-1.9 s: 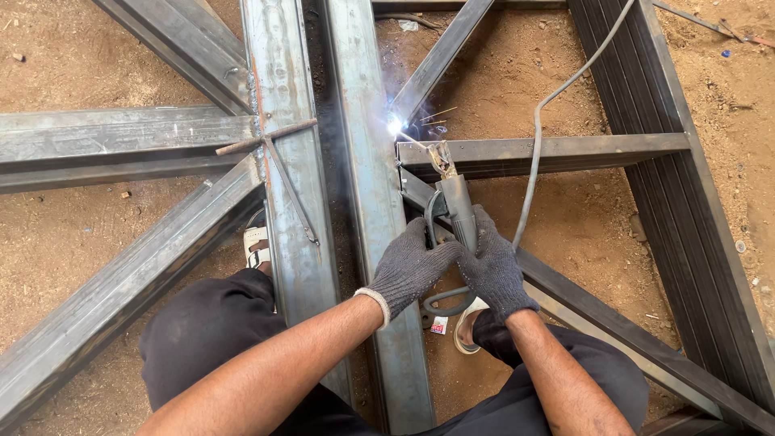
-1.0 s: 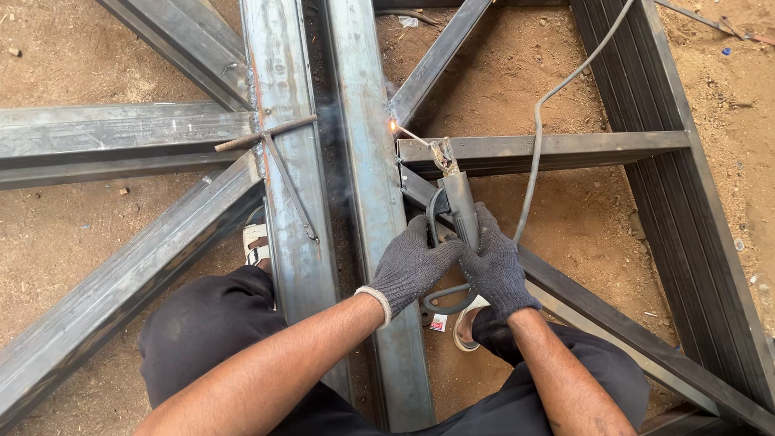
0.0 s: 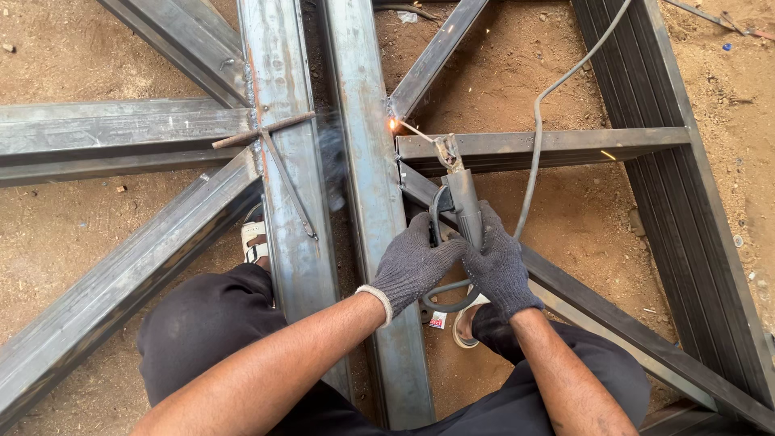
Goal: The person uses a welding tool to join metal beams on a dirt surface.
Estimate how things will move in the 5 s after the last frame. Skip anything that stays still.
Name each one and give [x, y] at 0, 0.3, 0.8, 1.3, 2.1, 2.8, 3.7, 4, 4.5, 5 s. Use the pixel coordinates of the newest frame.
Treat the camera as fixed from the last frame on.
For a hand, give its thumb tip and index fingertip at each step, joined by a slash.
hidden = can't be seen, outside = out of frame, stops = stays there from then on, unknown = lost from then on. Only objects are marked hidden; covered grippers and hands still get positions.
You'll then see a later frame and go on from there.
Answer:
grey welding electrode holder: [463, 191] [458, 192] [458, 191] [469, 185] [452, 162] stops
left hand: [464, 245]/[436, 229] [463, 246]/[438, 232] [461, 246]/[439, 235] [466, 239]/[439, 224] [456, 213]/[421, 183] [454, 213]/[428, 195] [454, 213]/[420, 192] [457, 212]/[415, 186] [454, 214]/[423, 193] [452, 214]/[420, 194]
right hand: [457, 247]/[485, 204] [454, 247]/[480, 203] [455, 248]/[481, 205] [456, 234]/[489, 198] [443, 211]/[471, 177] stops

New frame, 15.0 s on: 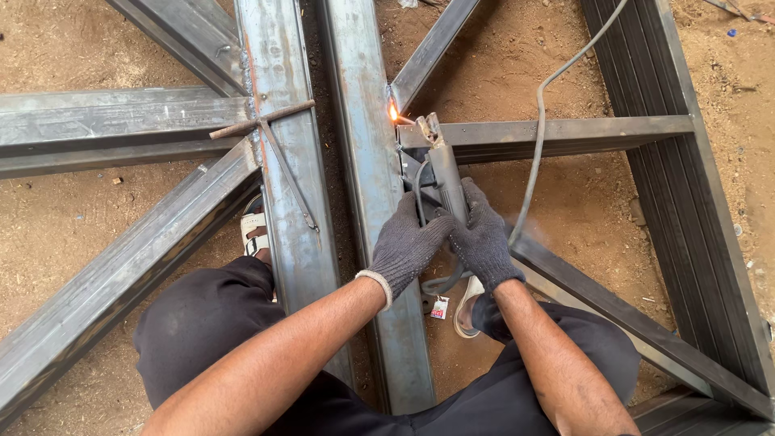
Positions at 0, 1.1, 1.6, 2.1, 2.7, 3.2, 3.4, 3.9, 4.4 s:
grey welding electrode holder: [444, 167] [448, 161] [444, 170] [457, 185] [451, 205] [449, 204] stops
left hand: [452, 220]/[415, 199] [450, 215]/[419, 194] [448, 216]/[414, 198] [455, 237]/[422, 212] [447, 253]/[426, 240] [439, 249]/[424, 239] [438, 244]/[427, 233] stops
right hand: [438, 221]/[467, 184] [442, 214]/[469, 181] [435, 215]/[464, 180] [446, 229]/[480, 195] [451, 257]/[476, 216] [448, 253]/[468, 218] [449, 248]/[470, 213] [450, 248]/[472, 212] [449, 249]/[466, 224]

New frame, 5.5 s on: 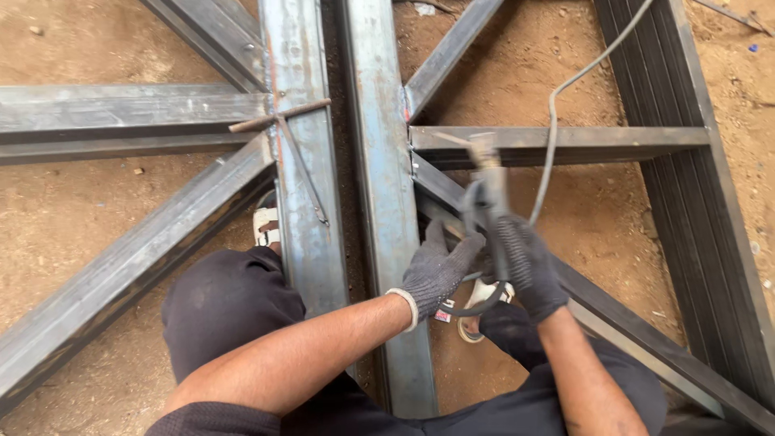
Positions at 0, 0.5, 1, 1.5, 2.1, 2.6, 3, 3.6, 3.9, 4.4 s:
grey welding electrode holder: [494, 194] [453, 198] stops
left hand: [481, 243]/[449, 232] [467, 238]/[427, 228] [464, 239]/[437, 232] [471, 244]/[437, 235] [468, 244]/[441, 234] [468, 244]/[440, 235] [466, 245]/[438, 238] [467, 245]/[434, 236] [467, 245]/[438, 238] [467, 242]/[435, 232]
right hand: [505, 226]/[494, 219] [465, 229]/[467, 220] [463, 234]/[463, 227] [465, 236]/[470, 230] [463, 236]/[464, 226] [466, 237]/[465, 233] [460, 235]/[462, 229] stops

